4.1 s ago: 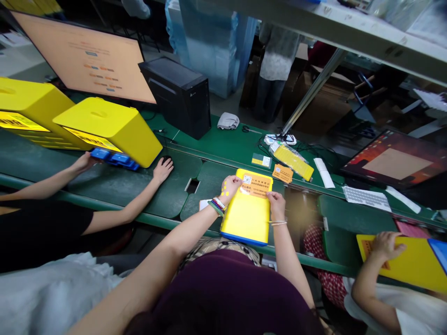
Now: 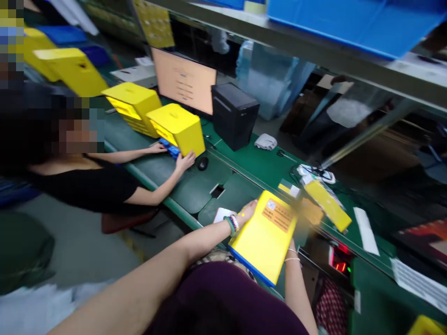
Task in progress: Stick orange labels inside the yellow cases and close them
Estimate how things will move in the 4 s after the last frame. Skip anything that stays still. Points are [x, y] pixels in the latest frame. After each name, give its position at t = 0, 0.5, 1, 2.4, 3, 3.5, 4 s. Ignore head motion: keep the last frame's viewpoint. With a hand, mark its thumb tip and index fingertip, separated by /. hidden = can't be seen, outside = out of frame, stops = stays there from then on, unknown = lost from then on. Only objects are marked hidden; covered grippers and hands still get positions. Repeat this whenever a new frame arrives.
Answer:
yellow case with blue base: [264, 238] [279, 222] [263, 223] [261, 225] [322, 261] stops
orange printed label: [277, 216] [257, 222] [239, 228] [235, 227] [289, 257] stops
white label backing paper: [223, 216] [223, 216] [226, 219] [223, 208] [260, 235] outside [288, 328]
left hand: [260, 206]/[260, 200] [234, 223]/[235, 213] [178, 218]/[182, 208] [220, 201]/[222, 200] [263, 232]/[263, 233] [268, 269]/[262, 267] [265, 267]/[258, 266]

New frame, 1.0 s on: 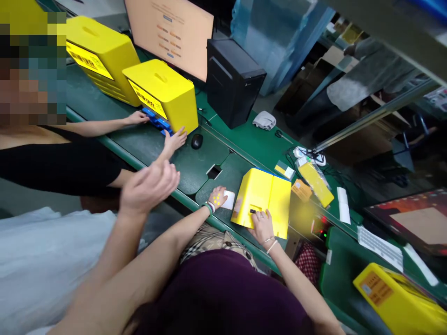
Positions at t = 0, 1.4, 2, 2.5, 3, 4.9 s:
yellow case with blue base: [263, 203] [259, 204] [311, 233] stops
orange printed label: [237, 207] [233, 206] [283, 230] stops
white label backing paper: [227, 199] [220, 189] [257, 212] [273, 290] [276, 281] hidden
left hand: [179, 200]/[181, 190] [218, 182]/[220, 181] [262, 211]/[261, 211] [268, 241]/[262, 240] [265, 241]/[258, 240] [238, 183]/[233, 186]
right hand: [249, 225]/[251, 218] [242, 218]/[245, 210] [275, 249]/[282, 242] [279, 285]/[274, 286] [280, 278]/[277, 279] [312, 177]/[310, 180]

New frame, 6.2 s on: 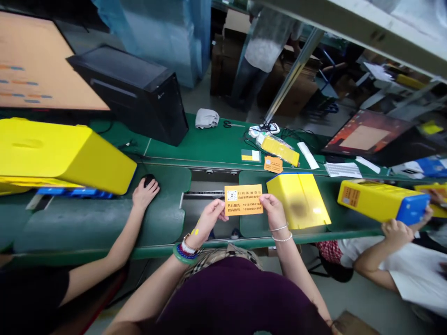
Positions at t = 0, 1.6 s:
orange printed label: [244, 199] [256, 215]
left hand: [227, 204]/[226, 210] [262, 224]/[252, 224]
right hand: [260, 198]/[260, 199] [305, 230]/[302, 216]

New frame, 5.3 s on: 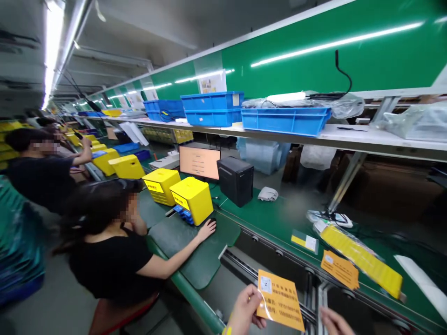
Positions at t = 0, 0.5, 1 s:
orange printed label: [279, 300] [280, 312] [254, 301]
left hand: [263, 294]/[260, 304] [271, 307]/[267, 315] [252, 289]/[251, 297]

